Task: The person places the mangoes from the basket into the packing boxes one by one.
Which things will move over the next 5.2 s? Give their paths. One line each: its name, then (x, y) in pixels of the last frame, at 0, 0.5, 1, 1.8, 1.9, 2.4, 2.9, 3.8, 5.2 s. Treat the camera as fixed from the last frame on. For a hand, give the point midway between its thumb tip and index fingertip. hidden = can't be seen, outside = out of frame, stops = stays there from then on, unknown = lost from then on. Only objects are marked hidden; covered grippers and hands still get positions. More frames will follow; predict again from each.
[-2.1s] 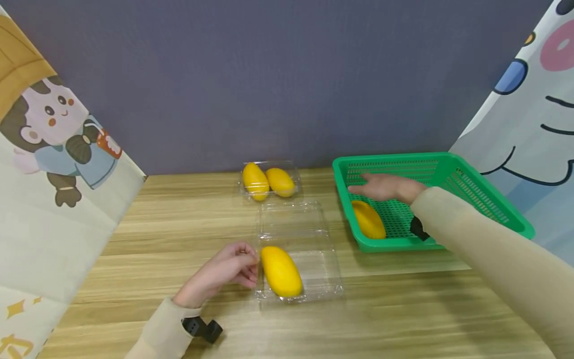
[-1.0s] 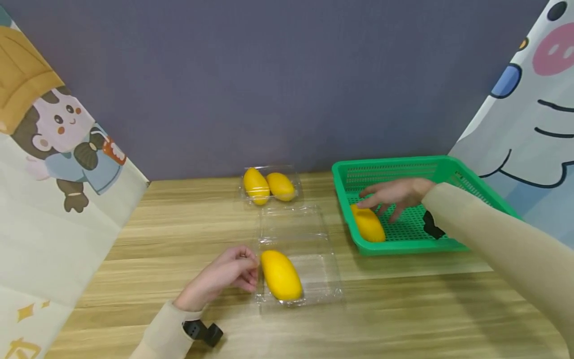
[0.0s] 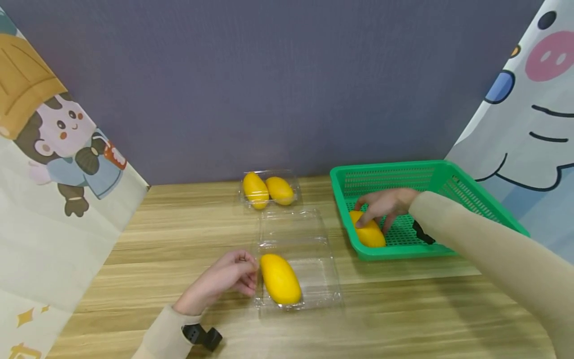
yellow mango: (368, 230) (371, 232) (371, 219) (368, 207) (366, 206) (359, 210) (347, 215) (320, 242) (307, 264)
right hand: (359, 220) (360, 223) (364, 210) (365, 197) (363, 196) (356, 199) (344, 204) (317, 231) (302, 257)

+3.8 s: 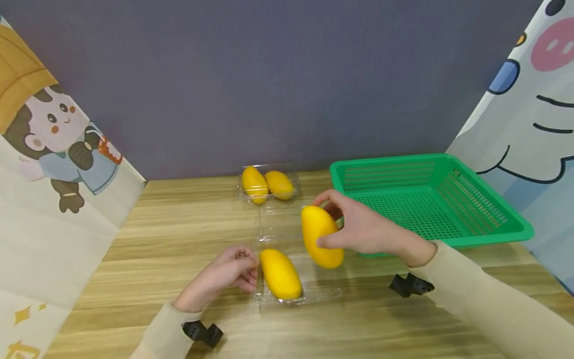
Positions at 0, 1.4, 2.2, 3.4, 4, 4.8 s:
yellow mango: (321, 237) (307, 259) (299, 259) (303, 274) stops
right hand: (318, 225) (302, 251) (301, 261) (304, 239) (319, 227) (321, 225)

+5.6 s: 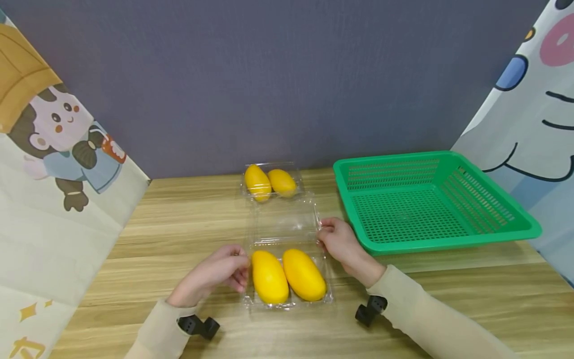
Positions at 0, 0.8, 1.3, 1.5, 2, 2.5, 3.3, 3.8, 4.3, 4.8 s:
yellow mango: (304, 275) (304, 275) (302, 276) (301, 272) (295, 266) (293, 261) stops
left hand: (250, 268) (250, 268) (249, 266) (248, 264) (243, 260) (242, 257) stops
right hand: (322, 231) (323, 234) (322, 231) (319, 230) (316, 224) (319, 222) (316, 251) (317, 248) (320, 266) (321, 284)

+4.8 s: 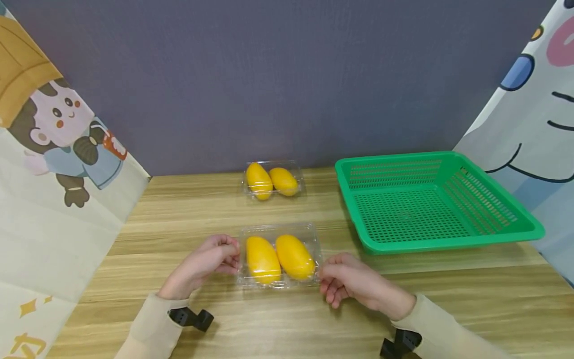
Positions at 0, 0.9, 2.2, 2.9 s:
yellow mango: (295, 257) (297, 248) (299, 238) hidden
clear plastic clamshell box: (279, 256) (281, 248) (285, 237) hidden
right hand: (321, 283) (325, 271) (323, 263) unknown

